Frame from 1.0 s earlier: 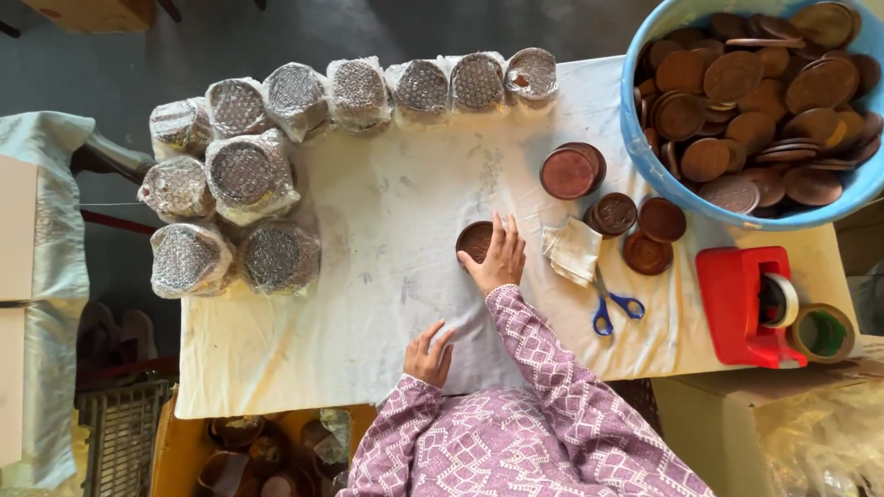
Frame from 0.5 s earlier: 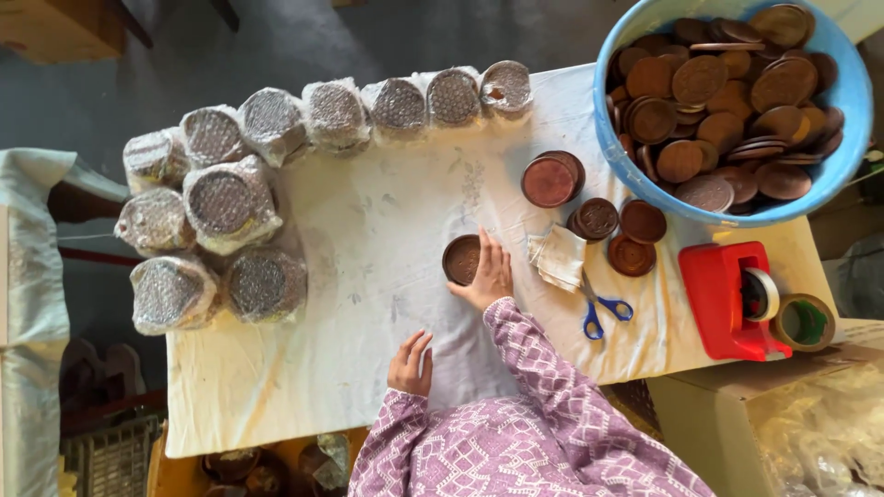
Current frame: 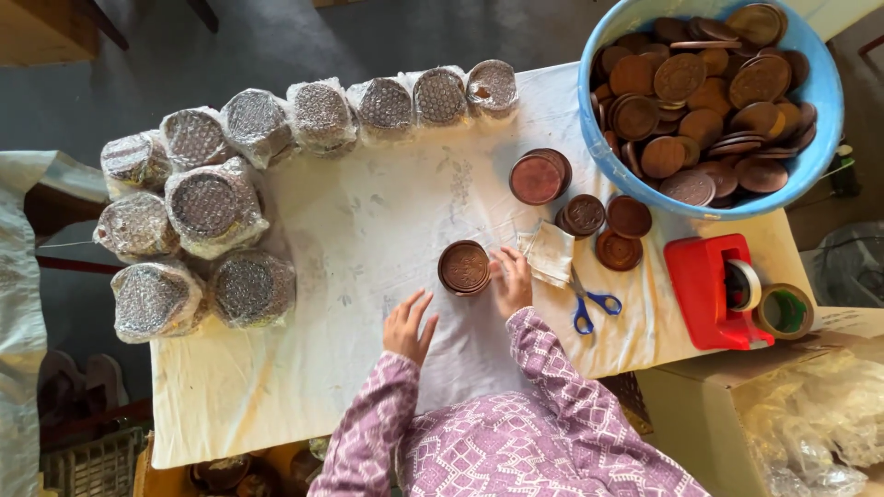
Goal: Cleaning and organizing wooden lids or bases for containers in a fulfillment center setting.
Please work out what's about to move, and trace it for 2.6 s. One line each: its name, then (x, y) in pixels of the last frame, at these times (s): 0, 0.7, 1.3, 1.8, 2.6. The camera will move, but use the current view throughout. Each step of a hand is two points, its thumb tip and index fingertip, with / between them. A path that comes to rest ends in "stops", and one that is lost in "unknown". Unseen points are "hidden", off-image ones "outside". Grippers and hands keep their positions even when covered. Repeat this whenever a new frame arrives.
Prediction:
left hand: (434, 316)/(429, 294) (450, 284)/(443, 290) (421, 311)/(423, 301) (451, 323)/(454, 310) (509, 349)/(507, 334)
right hand: (483, 268)/(497, 246) (491, 254)/(491, 258) (514, 281)/(507, 275) (508, 310)/(508, 299) (862, 376)/(871, 372)

